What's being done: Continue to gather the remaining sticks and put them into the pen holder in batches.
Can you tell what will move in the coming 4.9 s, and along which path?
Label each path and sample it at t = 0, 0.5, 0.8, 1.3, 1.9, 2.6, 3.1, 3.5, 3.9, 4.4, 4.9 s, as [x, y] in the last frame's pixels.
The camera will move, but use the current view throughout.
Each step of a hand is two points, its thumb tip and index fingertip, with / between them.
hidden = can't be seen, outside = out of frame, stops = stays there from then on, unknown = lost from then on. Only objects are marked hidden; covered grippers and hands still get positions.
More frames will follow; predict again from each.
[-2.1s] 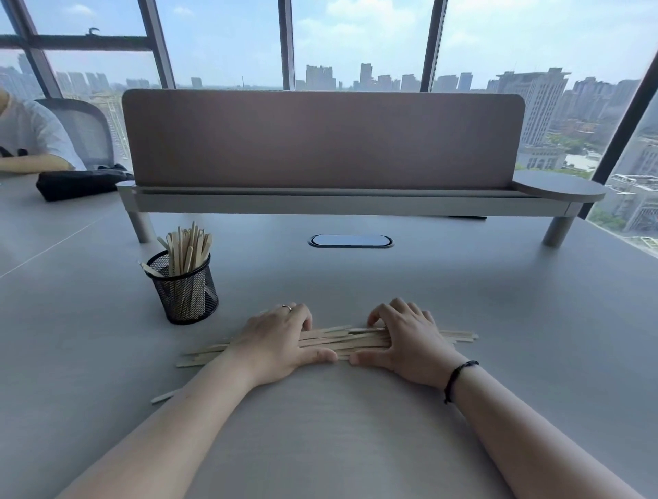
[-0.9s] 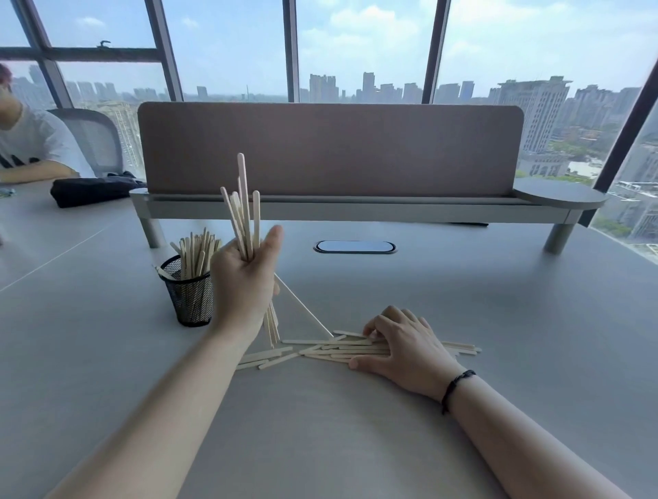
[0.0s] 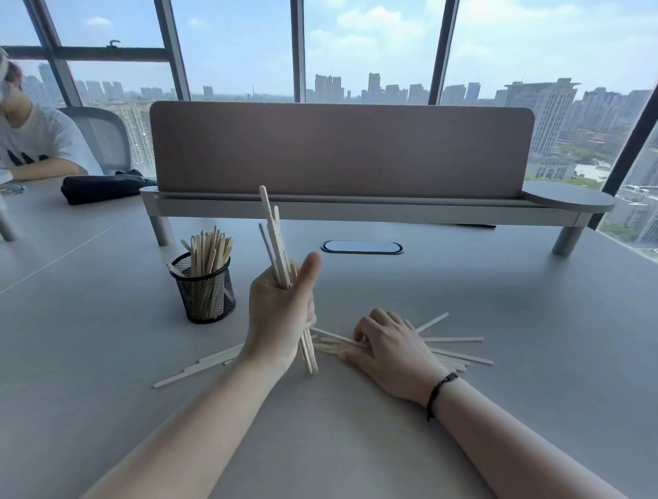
bundle of wooden sticks: [287, 282] [308, 323] [305, 327] [298, 327] [303, 328] stops
bundle of wooden sticks: [386, 349] [383, 350] [388, 350] [385, 341] [385, 347] [384, 353] [373, 351] [377, 333] [375, 287] [396, 273] [387, 299]
left hand: [321, 255]/[288, 296] [342, 301]/[317, 326] [337, 296]/[308, 326] [327, 289]/[294, 324] [330, 293]/[301, 327] [332, 295]/[306, 327] [331, 294]/[302, 328] [332, 294]/[304, 330] stops
right hand: [340, 353]/[355, 341] [352, 372]/[367, 313] [385, 371]/[391, 334] [379, 354]/[387, 335] [375, 358]/[379, 337] [373, 362]/[384, 347] [373, 360]/[384, 347] [372, 332]/[372, 334] [351, 292]/[381, 298] [366, 251]/[399, 277] [358, 264]/[393, 292]

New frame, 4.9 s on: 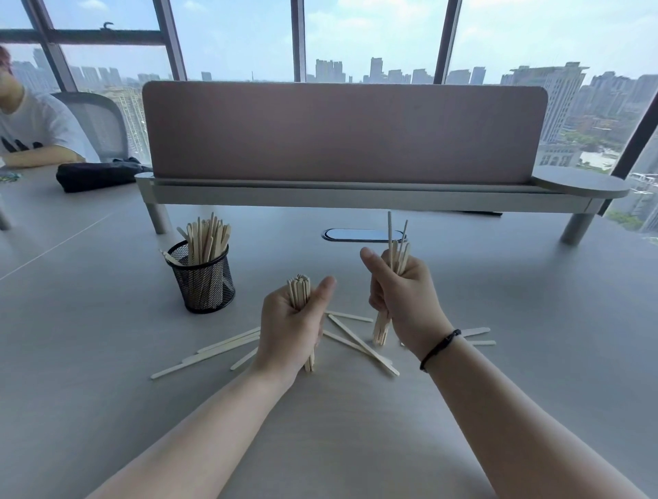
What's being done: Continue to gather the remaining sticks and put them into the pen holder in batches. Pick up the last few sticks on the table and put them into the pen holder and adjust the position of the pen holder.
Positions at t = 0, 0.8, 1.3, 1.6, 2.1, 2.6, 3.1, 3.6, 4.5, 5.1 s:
bundle of wooden sticks: [303, 320] [293, 313] [125, 191] [159, 224] hidden hidden hidden hidden hidden hidden
bundle of wooden sticks: [392, 288] [389, 301] [275, 282] [260, 277] [193, 205] [198, 234] hidden hidden hidden hidden
small bundle of wooden sticks: [218, 348] [218, 348] [218, 348] [218, 348] [218, 348] [218, 348] [218, 348] [240, 337] [291, 342] [285, 337]
few wooden sticks: [362, 346] [362, 346] [362, 346] [362, 346] [362, 346] [362, 346] [362, 346] [362, 346] [362, 346] [360, 368]
left hand: [332, 280]/[303, 325] [318, 267]/[290, 313] [92, 115]/[109, 182] [147, 147]/[160, 199] [161, 197]/[185, 214] [175, 209]/[192, 224] [176, 201]/[190, 197] [307, 336]/[291, 296] [306, 328]/[315, 330] [313, 320]/[318, 301]
right hand: [361, 251]/[398, 281] [363, 249]/[398, 279] [266, 207]/[296, 253] [261, 205]/[278, 246] [196, 145]/[205, 170] [194, 206]/[204, 223] [191, 198]/[181, 202] [368, 298]/[367, 281] [398, 315]/[391, 307] [351, 413]/[376, 311]

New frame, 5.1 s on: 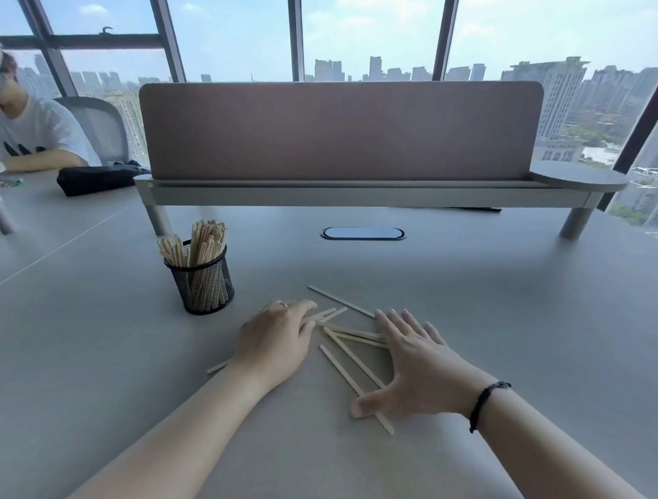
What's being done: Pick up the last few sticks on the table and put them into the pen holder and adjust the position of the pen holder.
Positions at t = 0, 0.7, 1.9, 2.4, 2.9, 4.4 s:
small bundle of wooden sticks: [283, 335] [284, 323] [304, 332] [288, 334] [288, 340] [263, 265]
few wooden sticks: [360, 365] [353, 358] [341, 341] [338, 338] [338, 338] [309, 344]
left hand: [311, 318]/[315, 299] [295, 319]/[317, 321] [330, 341]/[331, 302] [335, 339]/[332, 328] [331, 337]/[332, 329] [264, 265]/[279, 266]
right hand: [347, 409]/[373, 307] [361, 351]/[345, 345] [341, 349]/[336, 324] [333, 340]/[330, 325] [329, 336]/[332, 332] [310, 332]/[315, 310]

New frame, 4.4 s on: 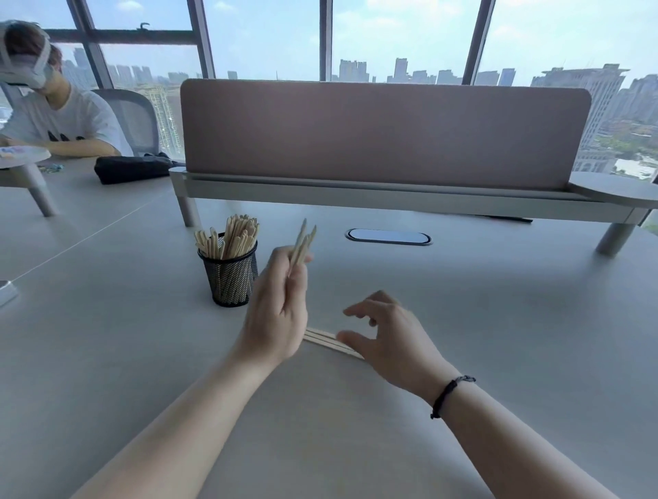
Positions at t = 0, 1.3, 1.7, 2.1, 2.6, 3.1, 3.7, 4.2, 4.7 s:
small bundle of wooden sticks: [296, 262] [261, 293] [265, 293] [269, 294] [269, 295] [267, 293] [280, 294] [302, 297] [199, 222]
few wooden sticks: [335, 344] [337, 354] [330, 354] [349, 355] [356, 357] [345, 320] [355, 294] [310, 296] hidden
left hand: [299, 263]/[312, 265] [281, 263]/[258, 302] [285, 265]/[263, 305] [289, 267]/[264, 305] [291, 268]/[264, 303] [288, 265]/[263, 305] [303, 270]/[281, 305] [336, 289]/[321, 310] [198, 154]/[188, 217]
right hand: [337, 333]/[342, 311] [329, 348]/[339, 338] [334, 356]/[338, 354] [347, 340]/[345, 337] [352, 353]/[359, 329] [342, 311]/[339, 317] [327, 274]/[355, 311] [303, 328]/[295, 327] [296, 317]/[293, 323]

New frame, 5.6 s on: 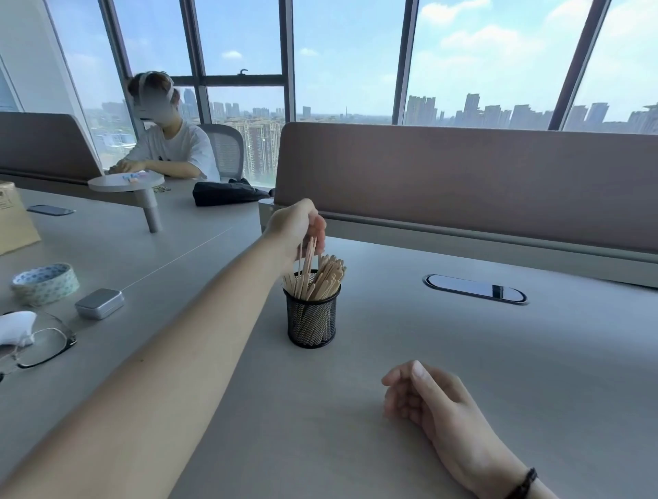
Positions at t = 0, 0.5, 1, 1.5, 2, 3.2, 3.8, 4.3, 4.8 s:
black mesh pen holder: [311, 317] [311, 317] [311, 317] [374, 351] [398, 374] [386, 295] [373, 270] stops
left hand: [314, 220]/[324, 231] [320, 253]/[319, 270] [333, 222]/[330, 229] [330, 293]/[378, 311] [379, 391]/[383, 347] [392, 316]/[384, 294] [362, 284]/[361, 261] [354, 299]/[354, 289] [438, 402]/[453, 409]
right hand: [413, 376]/[383, 390] [407, 371]/[380, 391] [405, 371]/[382, 391] [381, 389]/[396, 349] [430, 380]/[427, 344] [392, 315]/[398, 302] [379, 293]/[379, 276] [395, 322]/[399, 303] [454, 418]/[442, 397]

